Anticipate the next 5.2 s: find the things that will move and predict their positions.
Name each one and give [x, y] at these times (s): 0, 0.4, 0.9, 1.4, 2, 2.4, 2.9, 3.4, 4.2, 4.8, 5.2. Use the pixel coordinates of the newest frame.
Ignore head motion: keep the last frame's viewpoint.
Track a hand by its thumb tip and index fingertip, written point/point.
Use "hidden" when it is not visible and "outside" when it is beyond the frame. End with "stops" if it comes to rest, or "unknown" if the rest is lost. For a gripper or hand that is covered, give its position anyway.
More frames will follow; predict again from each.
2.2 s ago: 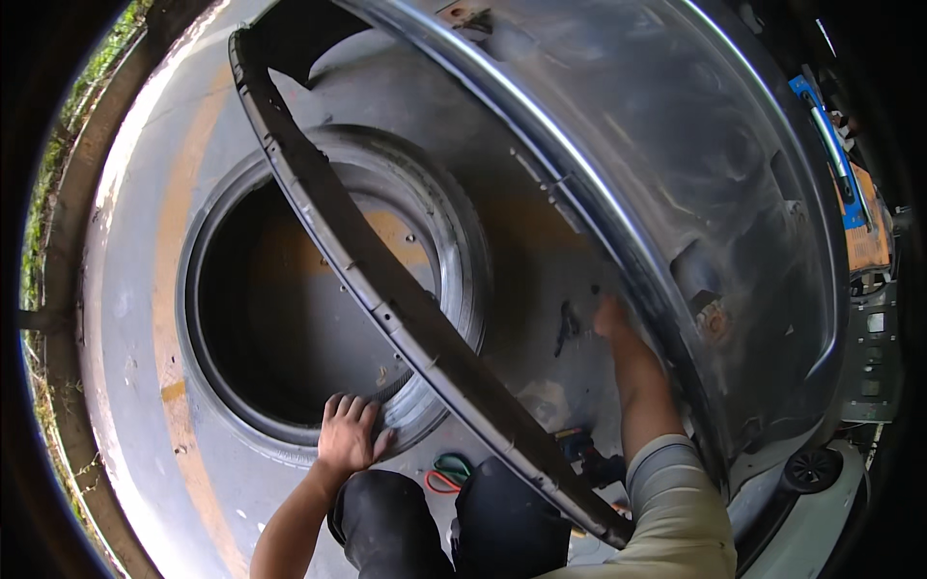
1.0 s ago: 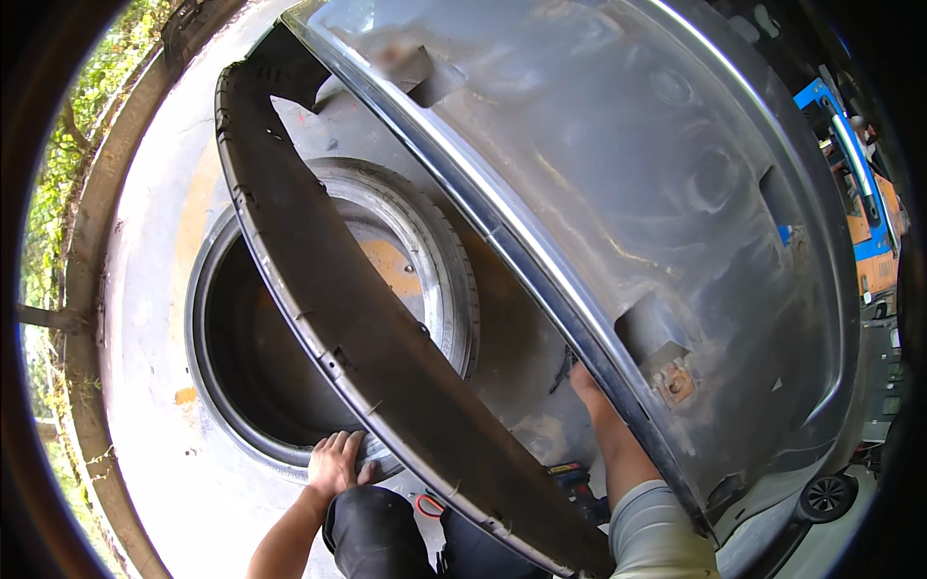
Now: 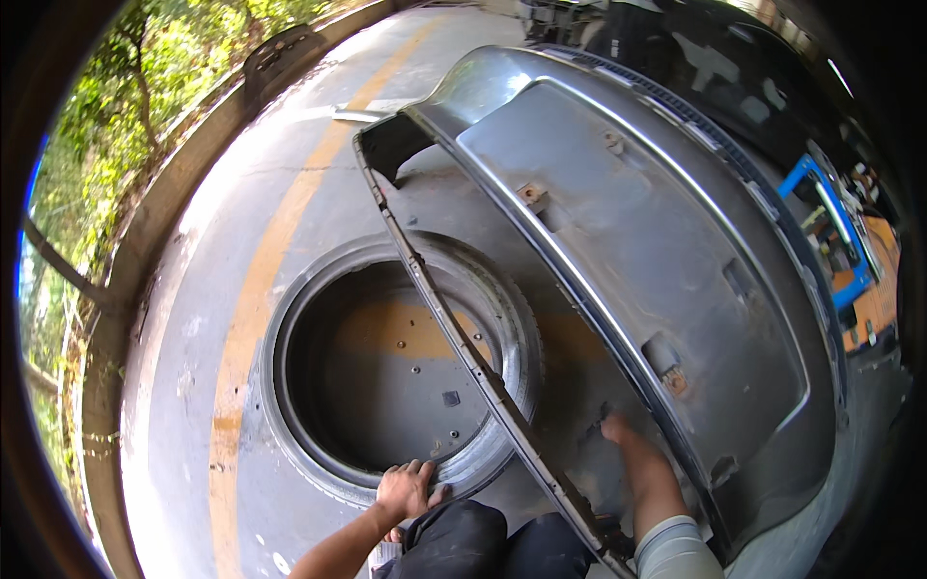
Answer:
small gray plastic patch piece: hidden hidden hidden hidden [805, 501] hidden hidden hidden [792, 487] [817, 497] [823, 474]
soldering iron with wooden handle: hidden hidden outside outside outside outside outside outside [776, 514] [770, 467] [771, 437]
left hand: [445, 489]/[428, 466] [464, 495]/[433, 481] [601, 462]/[591, 431] [595, 474]/[586, 447] outside outside outside outside/[632, 577] [792, 486]/[788, 480] [783, 494]/[784, 487] [777, 464]/[769, 450]
right hand: [602, 420]/[609, 421] [626, 416]/[629, 415] [756, 524]/[760, 519] [774, 558]/[798, 545] [805, 514]/[807, 493] outside outside outside [822, 533]/[817, 536] [821, 505]/[822, 498] [828, 483]/[827, 466]

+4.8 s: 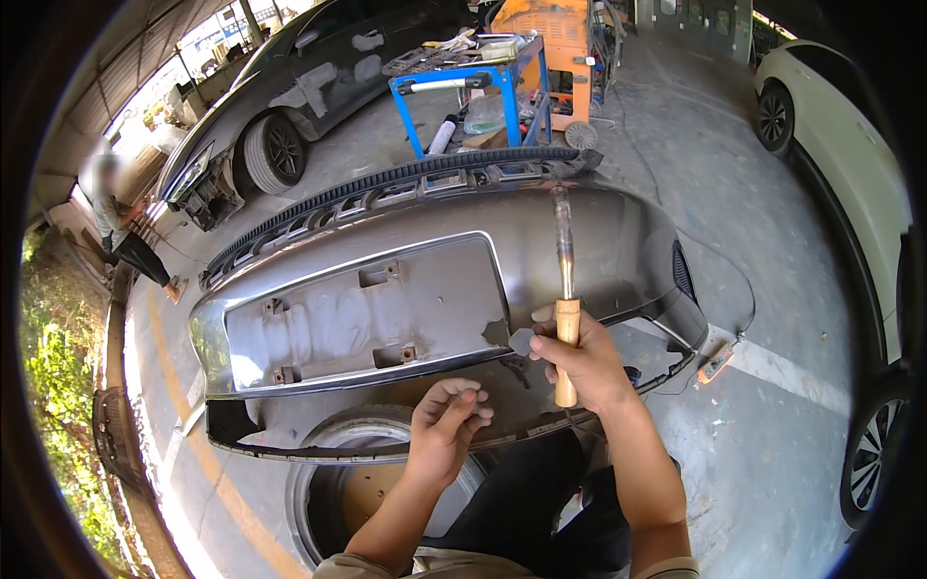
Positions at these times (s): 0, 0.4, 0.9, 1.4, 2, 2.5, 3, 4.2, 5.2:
small gray plastic patch piece: [521, 342] [513, 323] [498, 321] [485, 321] [485, 321] stops
soldering iron with wooden handle: [568, 294] [542, 285] [540, 288] [518, 296] [538, 293] [535, 291] [548, 286] [540, 291] [533, 295]
left hand: [468, 395]/[472, 386] [472, 369]/[471, 361] [485, 333]/[477, 323] [479, 330]/[479, 323] [487, 325]/[487, 321] [476, 328]/[486, 323] [491, 325]/[490, 319] [488, 329]/[488, 320] [493, 324]/[497, 319]
right hand: [533, 339]/[539, 326] [522, 321]/[517, 310] [508, 324]/[503, 311] [490, 328]/[493, 315] [496, 318]/[501, 313] [498, 319]/[505, 315] [506, 306]/[508, 306] [496, 314]/[507, 305] [507, 324]/[514, 313]

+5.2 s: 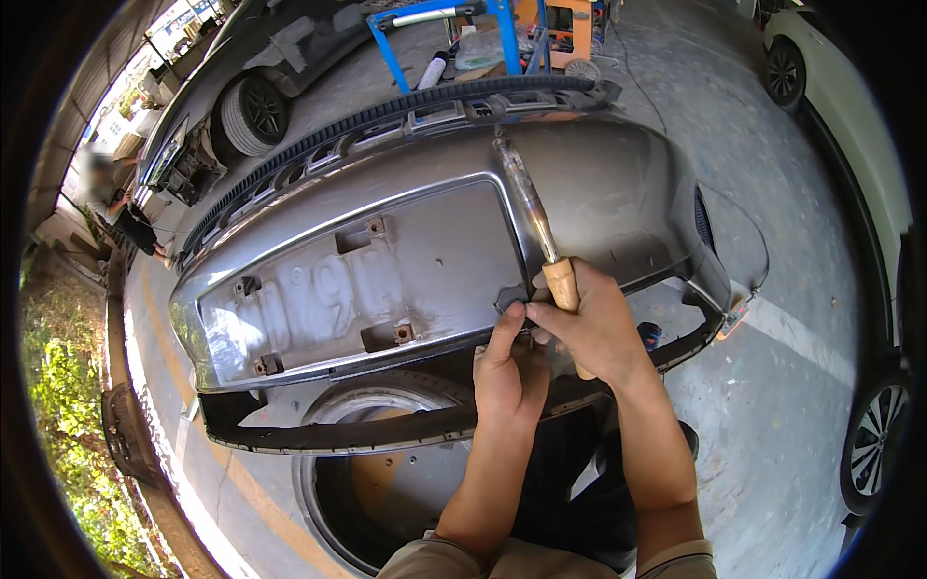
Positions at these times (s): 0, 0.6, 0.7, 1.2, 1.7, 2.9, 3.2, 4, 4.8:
small gray plastic patch piece: [511, 300] [524, 291] [528, 289] [539, 282] [526, 286] [514, 293] [517, 291] [509, 292] [507, 292]
soldering iron with wooden handle: [550, 252] [575, 242] [587, 237] [575, 238] [565, 244] [571, 248] [556, 248] [550, 249] [546, 248]
left hand: [513, 309]/[516, 298] [525, 297]/[526, 286] [527, 293]/[527, 285] [540, 291]/[540, 280] [523, 295]/[528, 285] [512, 295]/[511, 289] [515, 296]/[516, 290] [508, 297]/[510, 289] [500, 294]/[507, 286]
right hand: [534, 308]/[541, 291] [552, 283]/[554, 274] [564, 276]/[566, 269] [562, 282]/[571, 274] [546, 288]/[558, 276] [549, 284]/[558, 281] [538, 294]/[550, 284] [533, 296]/[542, 284] [527, 295]/[540, 279]

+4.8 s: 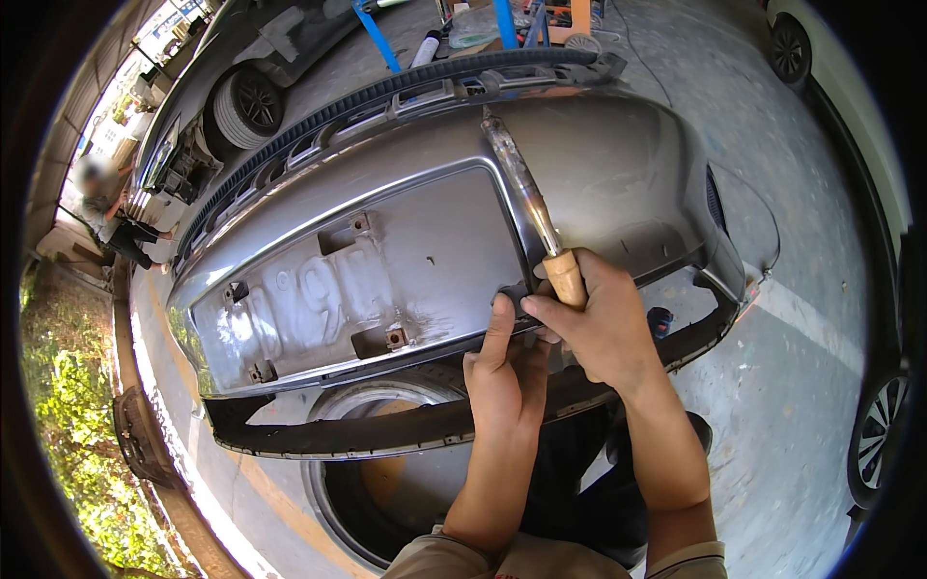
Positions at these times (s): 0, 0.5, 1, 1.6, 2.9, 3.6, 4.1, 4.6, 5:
small gray plastic patch piece: [508, 298] [515, 294] [510, 295] [508, 296] [534, 288] [546, 285] [535, 289] [523, 291] [521, 292]
soldering iron with wooden handle: [553, 246] [558, 242] [551, 245] [549, 249] [615, 234] [593, 246] [567, 236] [561, 238] [560, 237]
left hand: [500, 302]/[509, 290] [510, 298]/[515, 290] [509, 300]/[510, 289] [508, 303]/[508, 291] [531, 289]/[524, 280] [536, 289]/[543, 279] [506, 292]/[525, 281] [511, 294]/[519, 283] [518, 298]/[520, 286]
right hand: [531, 302]/[546, 283] [538, 297]/[552, 286] [532, 298]/[546, 283] [528, 302]/[542, 287] [603, 282]/[611, 279] [584, 291]/[592, 272] [563, 281]/[581, 256] [549, 287]/[572, 268] [550, 286]/[573, 269]

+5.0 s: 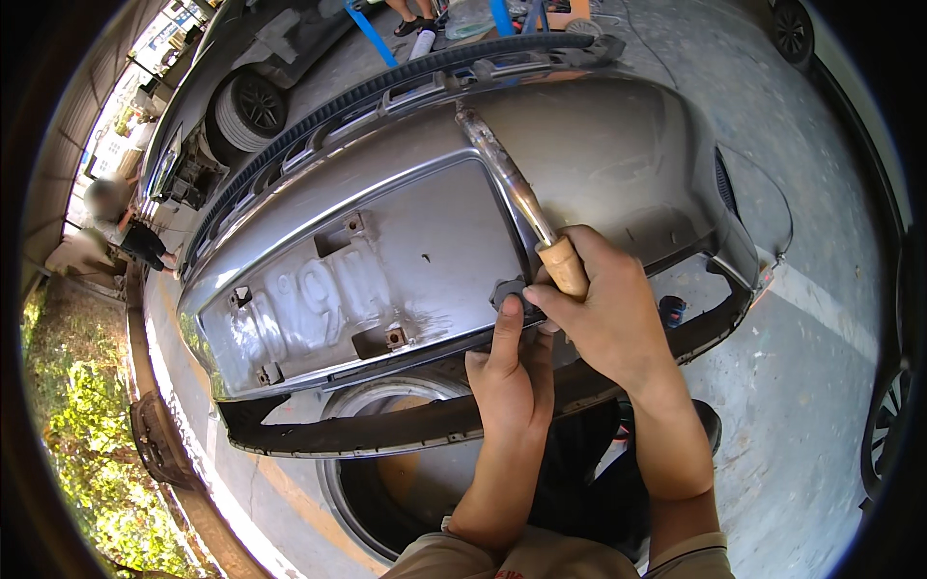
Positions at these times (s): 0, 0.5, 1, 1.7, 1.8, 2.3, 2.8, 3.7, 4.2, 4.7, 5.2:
small gray plastic patch piece: [508, 295] [527, 288] [539, 283] [503, 305] [499, 309] [489, 315] [509, 304] [531, 289] [534, 287] [538, 286] [549, 282]
soldering iron with wooden handle: [546, 234] [592, 219] [622, 227] [658, 314] [645, 322] [618, 325] [644, 344] [649, 350] [657, 344] [657, 345] [669, 342]
left hand: [505, 301]/[509, 287] [522, 295]/[524, 280] [538, 289]/[535, 271] [504, 314]/[489, 298] [500, 316]/[483, 299] [489, 321]/[476, 305] [508, 310]/[495, 295] [529, 299]/[519, 286] [531, 295]/[522, 283] [538, 292]/[526, 278] [546, 289]/[540, 275]
right hand: [538, 288]/[562, 269] [575, 263]/[589, 259] [613, 264]/[630, 248] [664, 363]/[673, 343] [652, 371]/[662, 350] [626, 374]/[639, 354] [654, 386]/[667, 365] [676, 385]/[678, 373] [683, 384]/[692, 363] [684, 384]/[691, 362] [692, 382]/[704, 357]

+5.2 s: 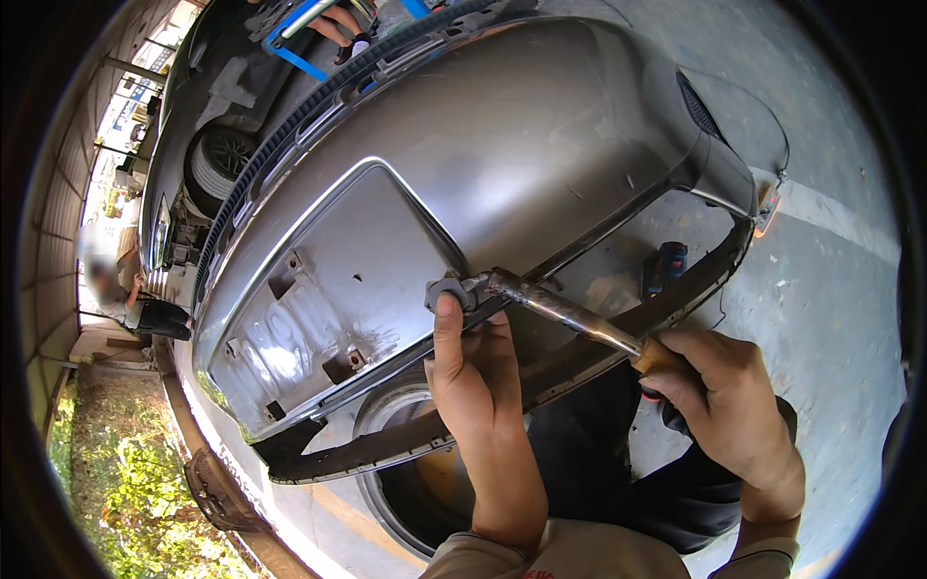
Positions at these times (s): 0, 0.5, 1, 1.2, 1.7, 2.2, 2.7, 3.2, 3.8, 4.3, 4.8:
small gray plastic patch piece: [448, 294] [452, 293] [457, 292] [457, 291] [459, 292] [448, 295] [442, 300] [438, 305] [430, 314] stops
soldering iron with wooden handle: [610, 334] [614, 334] [618, 332] [623, 321] [627, 288] [608, 284] [600, 290] [597, 293] [589, 303] stops
left hand: [441, 304]/[440, 288] [444, 303]/[445, 289] [448, 302]/[449, 287] [448, 300]/[448, 285] [451, 302]/[450, 286] [442, 304]/[440, 288] [437, 310]/[434, 296] [432, 315]/[429, 300] [424, 322]/[422, 307] unknown
right hand: [648, 382]/[662, 347] [655, 381]/[670, 346] [658, 380]/[675, 343] [664, 369]/[682, 331] [680, 315]/[696, 283] [664, 302]/[675, 274] [658, 307]/[666, 278] [652, 312]/[658, 280] [645, 325]/[648, 288] stops

